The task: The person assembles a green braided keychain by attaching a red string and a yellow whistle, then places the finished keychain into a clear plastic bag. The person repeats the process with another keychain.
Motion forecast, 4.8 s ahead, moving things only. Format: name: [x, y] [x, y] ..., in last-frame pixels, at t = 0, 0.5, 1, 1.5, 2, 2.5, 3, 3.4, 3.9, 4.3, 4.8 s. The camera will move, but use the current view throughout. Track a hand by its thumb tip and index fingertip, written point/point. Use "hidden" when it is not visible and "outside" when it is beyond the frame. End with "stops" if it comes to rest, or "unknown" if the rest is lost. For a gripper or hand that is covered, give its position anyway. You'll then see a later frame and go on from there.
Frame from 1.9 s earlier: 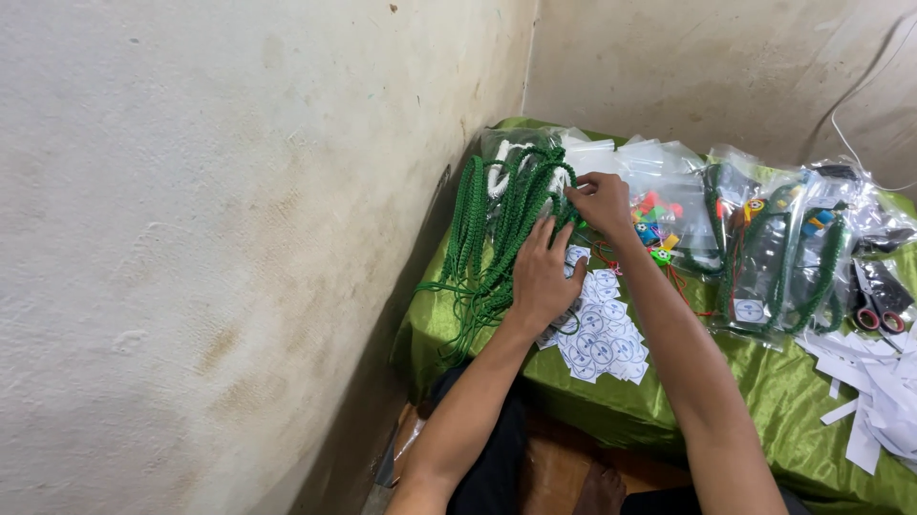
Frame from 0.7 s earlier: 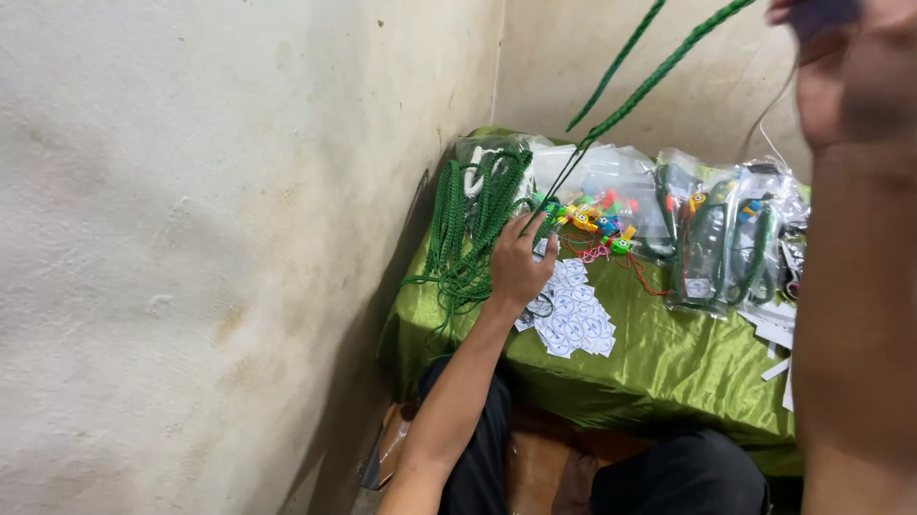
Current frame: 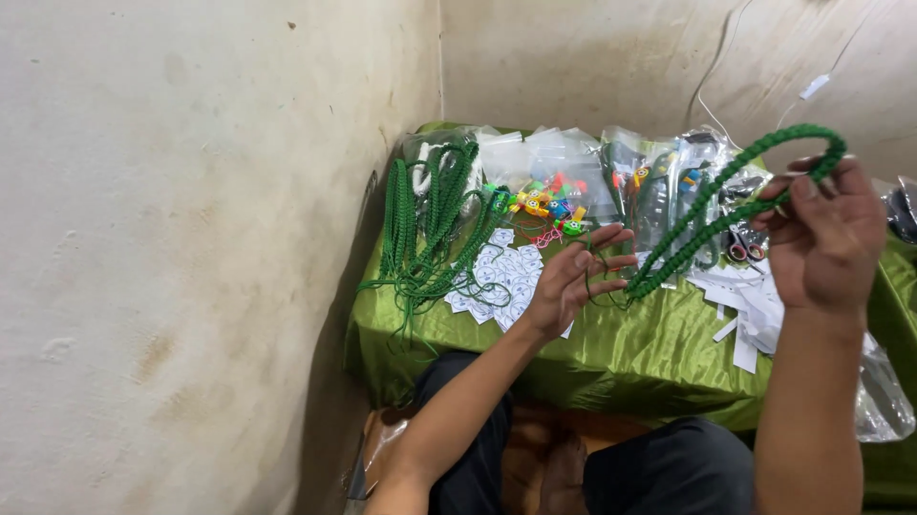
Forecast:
green braided cord: [745, 179] [703, 229] [630, 260] [619, 260] [619, 263] [613, 256] [591, 250] [585, 245] [593, 249] stops
left hand: [591, 259]/[616, 231] [620, 279]/[631, 272] [576, 251]/[576, 233] [563, 237]/[575, 256] [575, 246]/[579, 235] [560, 235]/[569, 238] [568, 245]/[571, 233] [540, 230]/[556, 224] [552, 234]/[562, 228] [565, 239]/[568, 219] [570, 244]/[543, 199]
right hand: [797, 178]/[805, 166] [740, 194]/[743, 179] [712, 268]/[687, 255] [647, 276]/[644, 263] [643, 276]/[642, 260] [641, 274]/[642, 255] [617, 266]/[617, 244] [623, 264]/[623, 242] [637, 269]/[639, 247] [637, 275]/[640, 250] [642, 273]/[646, 249]

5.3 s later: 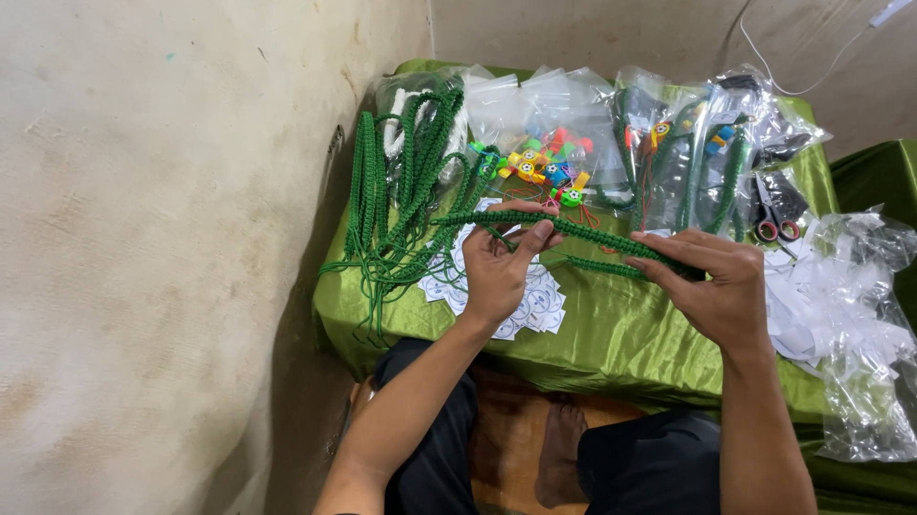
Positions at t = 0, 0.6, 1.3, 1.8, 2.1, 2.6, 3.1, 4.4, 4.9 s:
green braided cord: [595, 237] [578, 230] [583, 234] [588, 228] [618, 221] [742, 211] [606, 239] [532, 218] [535, 220]
left hand: [545, 227]/[543, 214] [532, 221]/[535, 203] [510, 211]/[524, 196] [503, 205]/[514, 188] [532, 213]/[546, 204] [571, 256]/[572, 256] [607, 283]/[612, 221] [498, 205]/[505, 180] [499, 202]/[513, 188]
right hand: [632, 263]/[639, 235] [652, 256]/[658, 241] [647, 276]/[647, 246] [688, 270]/[679, 247] [735, 240]/[728, 217] [781, 237]/[786, 215] [688, 257]/[685, 236] [653, 266]/[644, 250] [638, 275]/[636, 233]

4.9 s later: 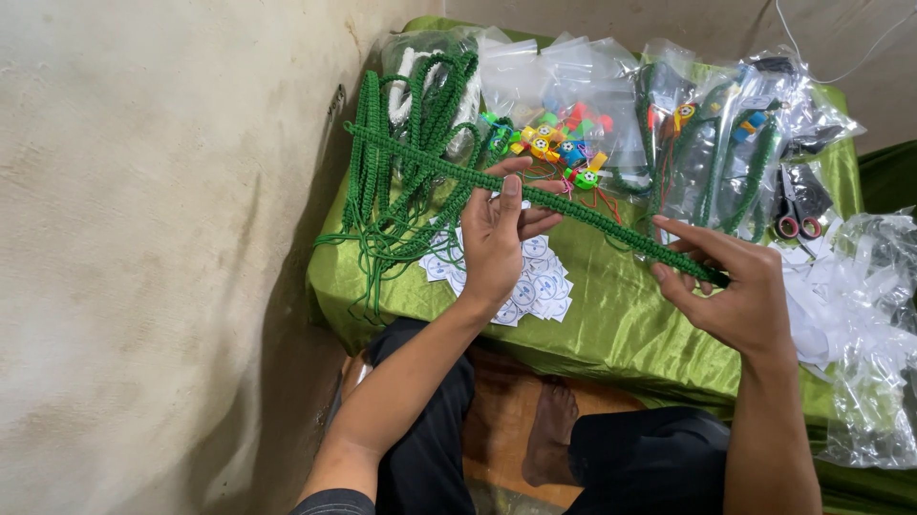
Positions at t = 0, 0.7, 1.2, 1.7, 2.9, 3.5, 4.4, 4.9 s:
green braided cord: [552, 202] [533, 200] [513, 187] [549, 209] [527, 190] [507, 181] stops
left hand: [516, 180]/[531, 165] [537, 194]/[561, 179] [537, 188]/[559, 173] [590, 231]/[543, 151] [520, 183]/[448, 122] [509, 175]/[436, 118] stops
right hand: [657, 267]/[659, 222] [610, 257]/[604, 240] [600, 268]/[597, 234] [610, 261]/[616, 228] [712, 270]/[705, 251] [729, 282]/[718, 260] [731, 289]/[736, 264] [737, 284]/[740, 265]

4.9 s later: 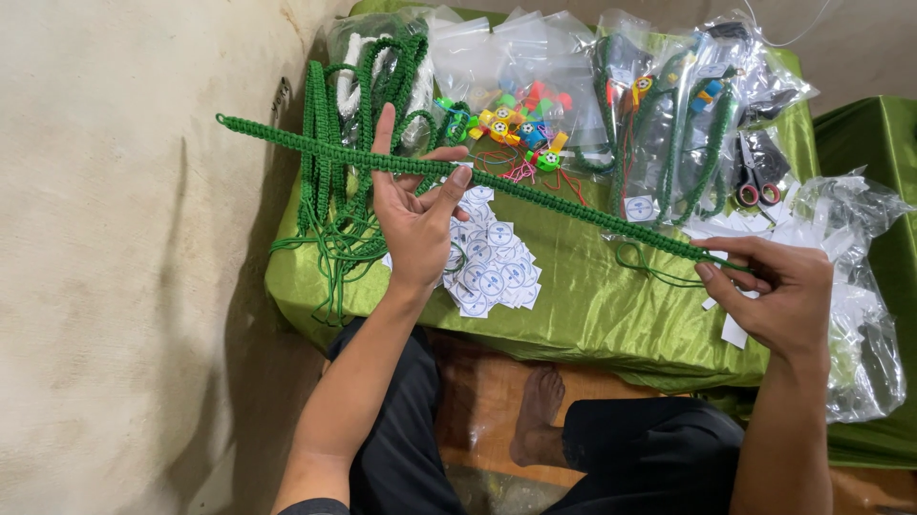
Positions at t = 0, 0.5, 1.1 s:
green braided cord: [467, 175] [467, 173] [487, 188]
left hand: [463, 168]/[385, 111] [440, 160]/[392, 113] [472, 174]/[452, 158]
right hand: [701, 261]/[702, 242] [713, 253]/[721, 236] [718, 250]/[703, 233]

